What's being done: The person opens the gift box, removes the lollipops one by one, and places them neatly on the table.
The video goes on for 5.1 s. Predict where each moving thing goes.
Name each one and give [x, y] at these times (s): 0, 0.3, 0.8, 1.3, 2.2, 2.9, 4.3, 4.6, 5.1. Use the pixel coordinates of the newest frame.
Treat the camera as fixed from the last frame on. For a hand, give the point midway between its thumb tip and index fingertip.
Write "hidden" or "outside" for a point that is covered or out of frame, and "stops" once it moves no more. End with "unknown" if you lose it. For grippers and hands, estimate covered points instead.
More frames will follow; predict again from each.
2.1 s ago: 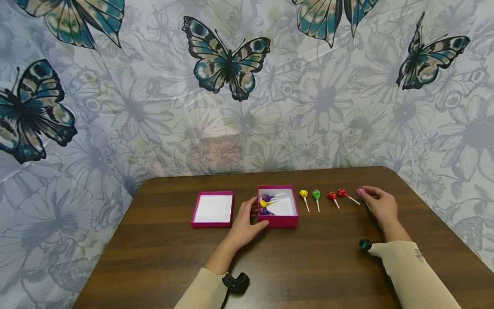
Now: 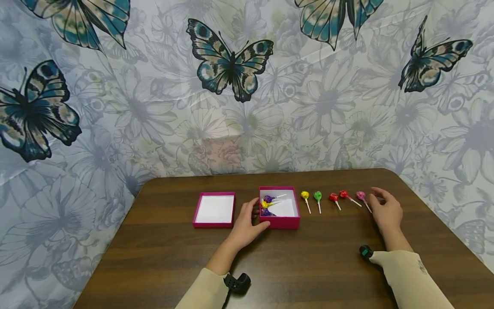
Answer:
right hand: [375, 191] [384, 183] [354, 166] [308, 173] [272, 208] [268, 217] [272, 220] [271, 221] [272, 212]

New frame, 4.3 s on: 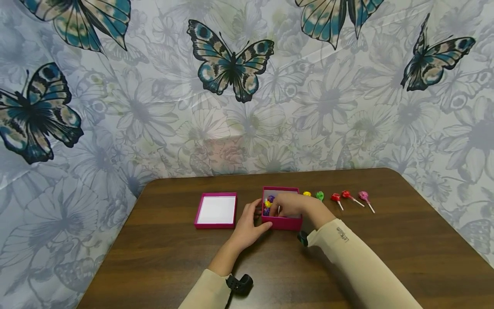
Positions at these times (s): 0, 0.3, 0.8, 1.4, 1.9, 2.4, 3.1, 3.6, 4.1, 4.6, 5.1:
yellow lollipop: hidden hidden [275, 212] [283, 193] [304, 190] [329, 192] [357, 202] [372, 210] [379, 218] stops
right hand: [274, 221] [273, 221] [274, 213] [283, 192] [304, 188] [330, 191] [360, 200] [375, 207] [381, 216] [379, 220] [379, 220]

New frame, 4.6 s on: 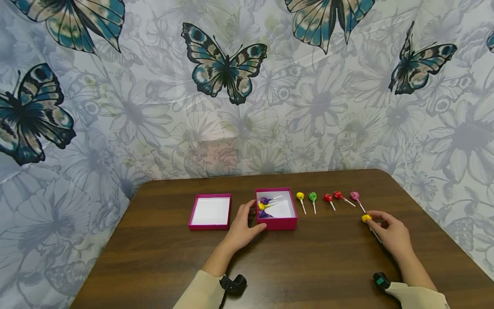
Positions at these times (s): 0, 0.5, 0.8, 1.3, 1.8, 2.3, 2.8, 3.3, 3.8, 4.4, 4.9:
right hand: [369, 219] [369, 219] [370, 217] [370, 218] [377, 210] [350, 194] [309, 194] [281, 201] [268, 207] [264, 214] [262, 215]

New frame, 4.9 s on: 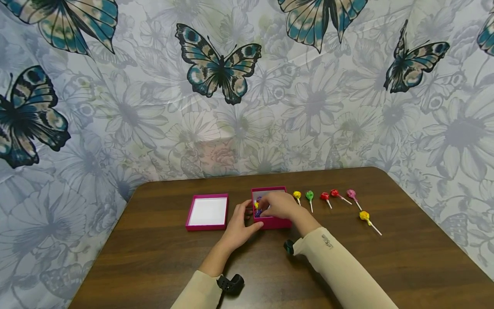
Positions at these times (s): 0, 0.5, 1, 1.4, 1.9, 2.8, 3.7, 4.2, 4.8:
purple lollipop: [259, 214] [258, 213] [256, 213] [255, 212] [258, 206] [274, 195] [311, 198] [329, 207] [342, 214]
right hand: [259, 215] [258, 215] [256, 215] [256, 213] [258, 207] [272, 195] [313, 199] [331, 209] [342, 215]

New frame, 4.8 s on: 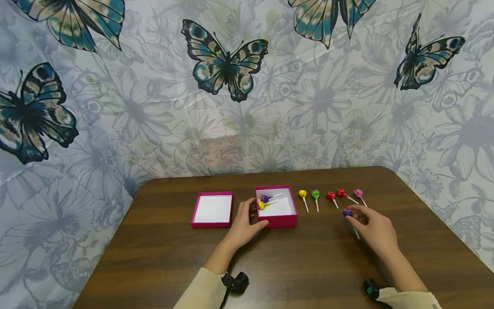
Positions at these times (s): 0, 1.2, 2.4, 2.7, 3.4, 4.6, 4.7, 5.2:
purple lollipop: [349, 214] [354, 219] stops
right hand: [349, 214] [354, 220] [361, 214] [356, 207] [332, 197] [289, 201] [285, 202] [272, 205]

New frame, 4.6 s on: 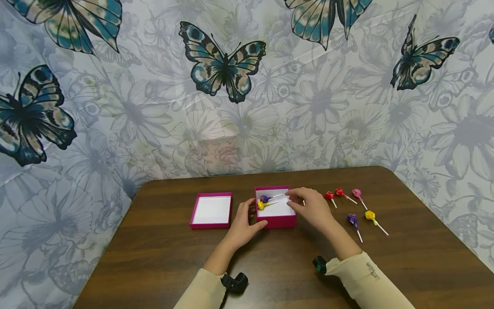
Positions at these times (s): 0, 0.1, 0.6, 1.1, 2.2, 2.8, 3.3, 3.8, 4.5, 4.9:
yellow lollipop: [262, 205] [262, 205] [262, 205] [262, 205] [260, 205] [260, 205] [260, 205] [261, 205] [268, 194] [275, 192]
right hand: [287, 201] [284, 202] [270, 205] [264, 205] [259, 207] [259, 207] [259, 208] [261, 207] [267, 197] [275, 195]

